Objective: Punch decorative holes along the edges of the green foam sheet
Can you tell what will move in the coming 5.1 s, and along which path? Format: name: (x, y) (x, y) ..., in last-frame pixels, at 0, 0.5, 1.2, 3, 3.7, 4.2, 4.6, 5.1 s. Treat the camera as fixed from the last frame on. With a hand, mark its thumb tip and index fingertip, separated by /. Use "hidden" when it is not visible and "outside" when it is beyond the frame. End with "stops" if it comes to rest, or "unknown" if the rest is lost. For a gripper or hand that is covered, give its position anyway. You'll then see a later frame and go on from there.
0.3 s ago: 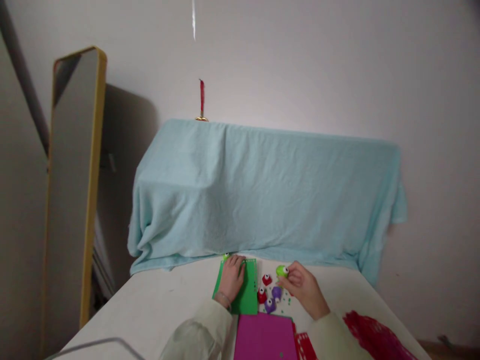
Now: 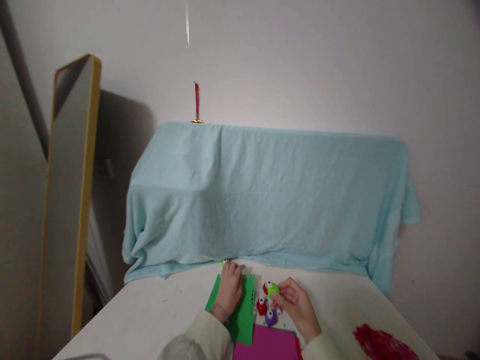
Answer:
green foam sheet: (235, 307) (234, 310) (244, 302) (254, 258) (258, 260) (260, 264) (265, 272) (273, 277)
lime green craft punch: (273, 290) (286, 279) (268, 298) (276, 288) (274, 289) (273, 293) stops
left hand: (240, 275)/(246, 270) (246, 276)/(249, 277) (255, 280)/(261, 273) (265, 282)/(266, 307) (266, 286)/(265, 310) (267, 288)/(265, 299) (265, 288)/(264, 310) (265, 292)/(266, 307)
right hand: (275, 296)/(280, 293) (290, 282)/(288, 274) (266, 309)/(264, 291) (277, 290)/(276, 277) (272, 295)/(272, 285) (269, 302)/(272, 293) stops

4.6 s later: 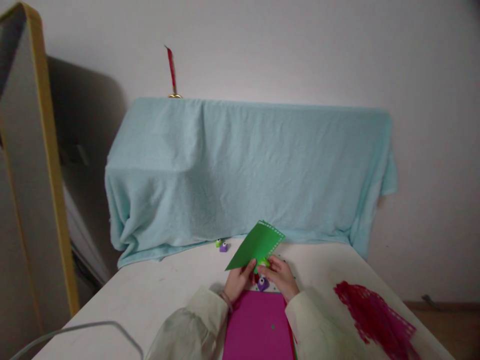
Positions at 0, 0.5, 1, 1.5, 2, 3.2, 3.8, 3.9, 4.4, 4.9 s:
green foam sheet: (255, 246) (262, 250) (252, 240) (255, 243) (252, 240) (232, 235) stops
lime green craft punch: (263, 264) (265, 263) (265, 263) (267, 266) (265, 264) (286, 252) (278, 266) (277, 266) (276, 267) (273, 265)
left hand: (256, 260)/(256, 278) (256, 263)/(257, 276) (257, 261)/(258, 274) (259, 265)/(259, 274) (257, 263)/(259, 273) (243, 252)/(245, 274) stops
right hand: (258, 270)/(264, 266) (260, 268)/(262, 264) (261, 266)/(264, 267) (261, 268)/(263, 267) (261, 264)/(264, 268) (282, 253)/(287, 247) (277, 269)/(277, 265) (277, 270)/(276, 266) (278, 271)/(272, 263) (268, 264)/(267, 259)

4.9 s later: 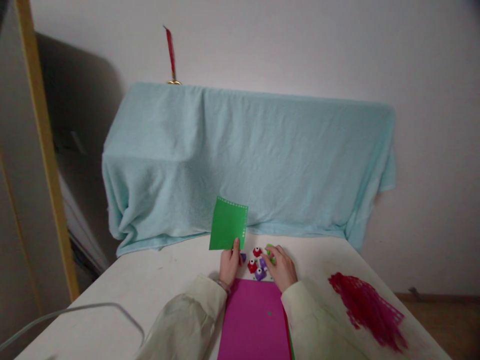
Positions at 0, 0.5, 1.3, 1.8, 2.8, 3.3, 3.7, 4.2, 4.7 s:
purple craft punch: (259, 273) (259, 273) (260, 266) (259, 265) (261, 268) (260, 269) (261, 267) (265, 261) (262, 265)
left hand: (238, 241)/(242, 264) (238, 241)/(242, 264) (246, 244)/(249, 257) (248, 246)/(248, 263) stops
right hand: (265, 255)/(264, 250) (259, 261)/(254, 258) (255, 267)/(254, 261) (255, 268)/(253, 262) (254, 273)/(254, 252) (254, 275)/(254, 260) (254, 270)/(258, 269) (258, 257)/(261, 261) (255, 264)/(258, 265)

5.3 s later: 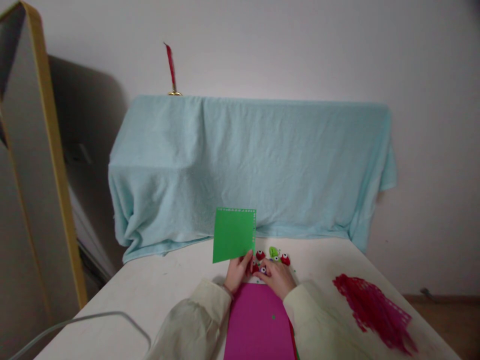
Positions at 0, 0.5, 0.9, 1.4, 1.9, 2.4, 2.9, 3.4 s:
right hand: (256, 272)/(261, 270) (255, 275)/(260, 271) (255, 276)/(260, 270) (258, 276)/(258, 268) (261, 275)/(259, 268) (260, 275)/(258, 267) (259, 276)/(260, 271) (259, 262)/(265, 261)

